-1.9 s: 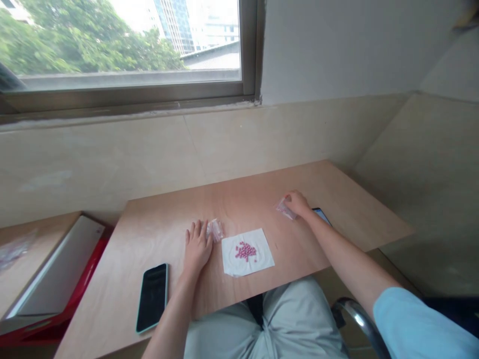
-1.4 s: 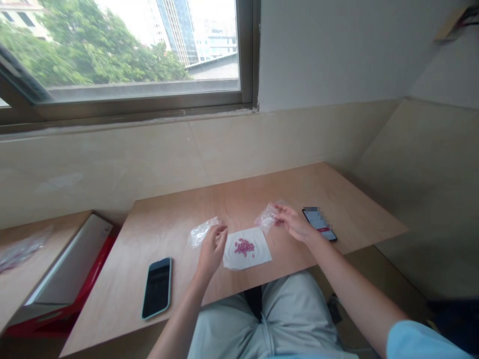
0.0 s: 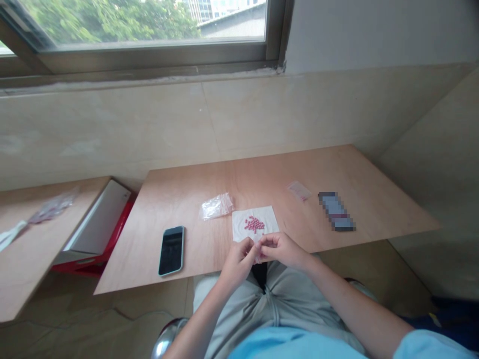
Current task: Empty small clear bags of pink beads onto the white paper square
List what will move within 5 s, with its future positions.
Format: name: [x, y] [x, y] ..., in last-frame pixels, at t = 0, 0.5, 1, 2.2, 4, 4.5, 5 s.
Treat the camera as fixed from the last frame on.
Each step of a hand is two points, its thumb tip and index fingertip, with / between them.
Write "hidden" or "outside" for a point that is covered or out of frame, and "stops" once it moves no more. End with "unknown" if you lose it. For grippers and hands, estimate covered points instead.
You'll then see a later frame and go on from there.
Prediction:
small clear bead bag: [258, 251] [259, 255] [256, 243] [241, 237] [226, 211] [223, 208] hidden
left hand: [258, 245]/[257, 257] [259, 249]/[258, 258] [261, 254]/[259, 239] [249, 241]/[245, 227] [224, 202]/[233, 203] [226, 207]/[231, 205] [235, 226]/[240, 218]
right hand: [258, 250]/[256, 251] [258, 251]/[262, 252] [261, 244]/[265, 244] [266, 231]/[266, 221] [250, 201]/[245, 195] [244, 203]/[241, 203] [245, 203]/[244, 205]

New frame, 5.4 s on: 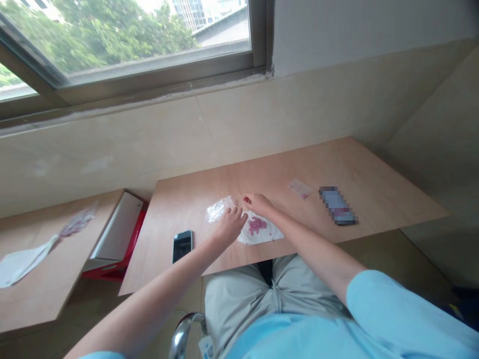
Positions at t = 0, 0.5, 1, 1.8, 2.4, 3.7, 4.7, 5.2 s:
small clear bead bag: [300, 187] [300, 187] [300, 187] [300, 187] [300, 187] [293, 186] [264, 231] [254, 231]
left hand: [240, 226]/[247, 220] [219, 211]/[217, 199] [222, 209]/[220, 198] [274, 264]/[277, 254] [267, 249]/[270, 247] [220, 219]/[219, 210] [256, 238]/[256, 240] [245, 230]/[245, 227]
right hand: [248, 202]/[246, 203] [305, 235]/[303, 233] [297, 255]/[295, 257] [291, 256]/[288, 258] [290, 249]/[286, 249] [293, 189]/[294, 186] [271, 221]/[268, 223] [267, 230]/[266, 232]

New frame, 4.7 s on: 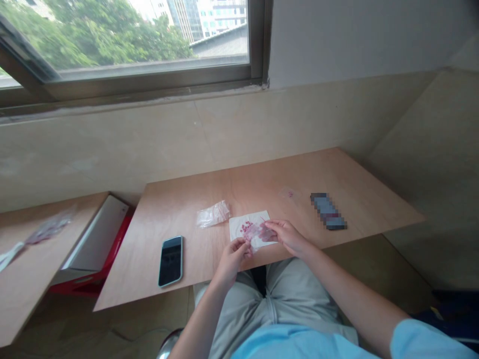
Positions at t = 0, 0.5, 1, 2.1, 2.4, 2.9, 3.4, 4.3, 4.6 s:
small clear bead bag: [260, 234] [250, 234] [256, 253] [256, 250] [257, 241] [256, 249] [255, 254] [252, 253] [233, 239]
left hand: [250, 242]/[250, 244] [240, 234]/[240, 232] [257, 247]/[257, 261] [254, 256]/[252, 263] [264, 257]/[255, 231] [266, 254]/[260, 236] [257, 245]/[260, 239] [251, 240]/[256, 241] [241, 238]/[237, 229]
right hand: [266, 224]/[262, 227] [262, 234]/[261, 236] [256, 255]/[258, 256] [261, 252]/[264, 252] [258, 248]/[261, 241] [261, 245]/[260, 244] [260, 246]/[259, 250] [261, 242]/[256, 237] [265, 231]/[262, 219]

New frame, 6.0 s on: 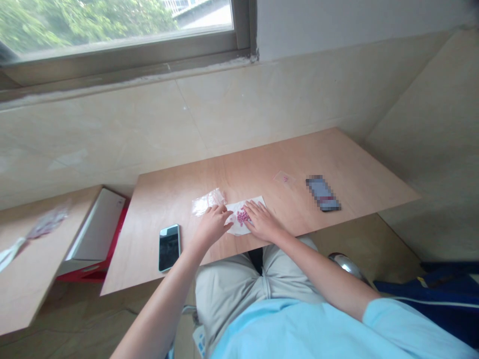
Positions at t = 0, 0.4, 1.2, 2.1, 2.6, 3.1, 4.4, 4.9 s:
left hand: [232, 222]/[234, 214] [233, 224]/[237, 215] [210, 201]/[208, 191] [215, 312]/[215, 303] unknown
right hand: [246, 222]/[243, 206] [245, 222]/[243, 206] [246, 221]/[243, 207] [248, 222]/[245, 206] [249, 222]/[245, 209] [249, 223]/[247, 210] [248, 224]/[244, 210] [277, 183]/[276, 176]

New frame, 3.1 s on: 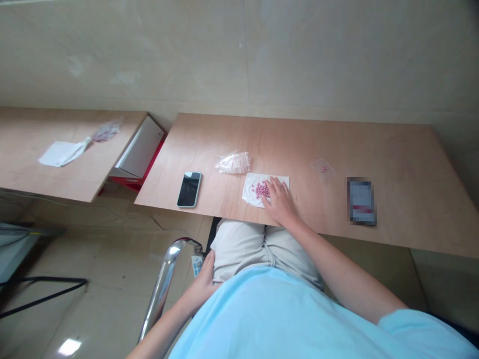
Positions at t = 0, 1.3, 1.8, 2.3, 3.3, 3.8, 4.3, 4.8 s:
small clear bead bag: [323, 168] [323, 168] [316, 161] [308, 164] [252, 218] [249, 219] [250, 222] [252, 210]
left hand: [229, 279]/[216, 248] [254, 265]/[255, 255] unknown
right hand: [264, 195]/[266, 182] [262, 195]/[264, 182] [310, 166]/[313, 158] [311, 166]/[308, 168] [251, 222]/[260, 224] [250, 219]/[253, 223] [253, 215]/[255, 228] [257, 216]/[260, 228]

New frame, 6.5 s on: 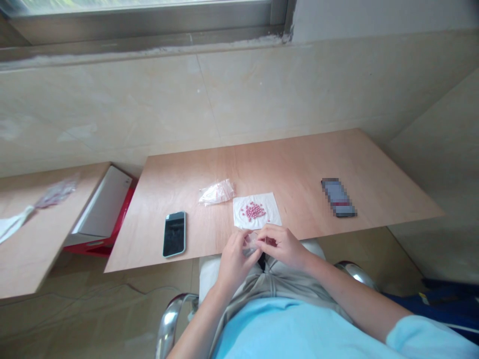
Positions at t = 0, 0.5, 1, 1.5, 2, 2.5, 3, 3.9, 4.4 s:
small clear bead bag: [253, 242] [254, 242] [233, 227] [229, 219] [224, 212] [220, 204] hidden hidden hidden
left hand: [258, 248]/[254, 234] [258, 247]/[257, 234] [241, 228]/[236, 217] [244, 220]/[242, 210] [242, 219]/[243, 209] [217, 195]/[228, 197] [207, 187]/[204, 176] [222, 197]/[217, 183] [204, 188]/[207, 185]
right hand: [257, 244]/[257, 247] [257, 246]/[255, 245] [265, 221]/[264, 203] [250, 218]/[247, 201] [250, 217]/[248, 201] [275, 208]/[271, 202] [272, 221]/[270, 221] [269, 216]/[267, 217] [272, 214]/[269, 214]

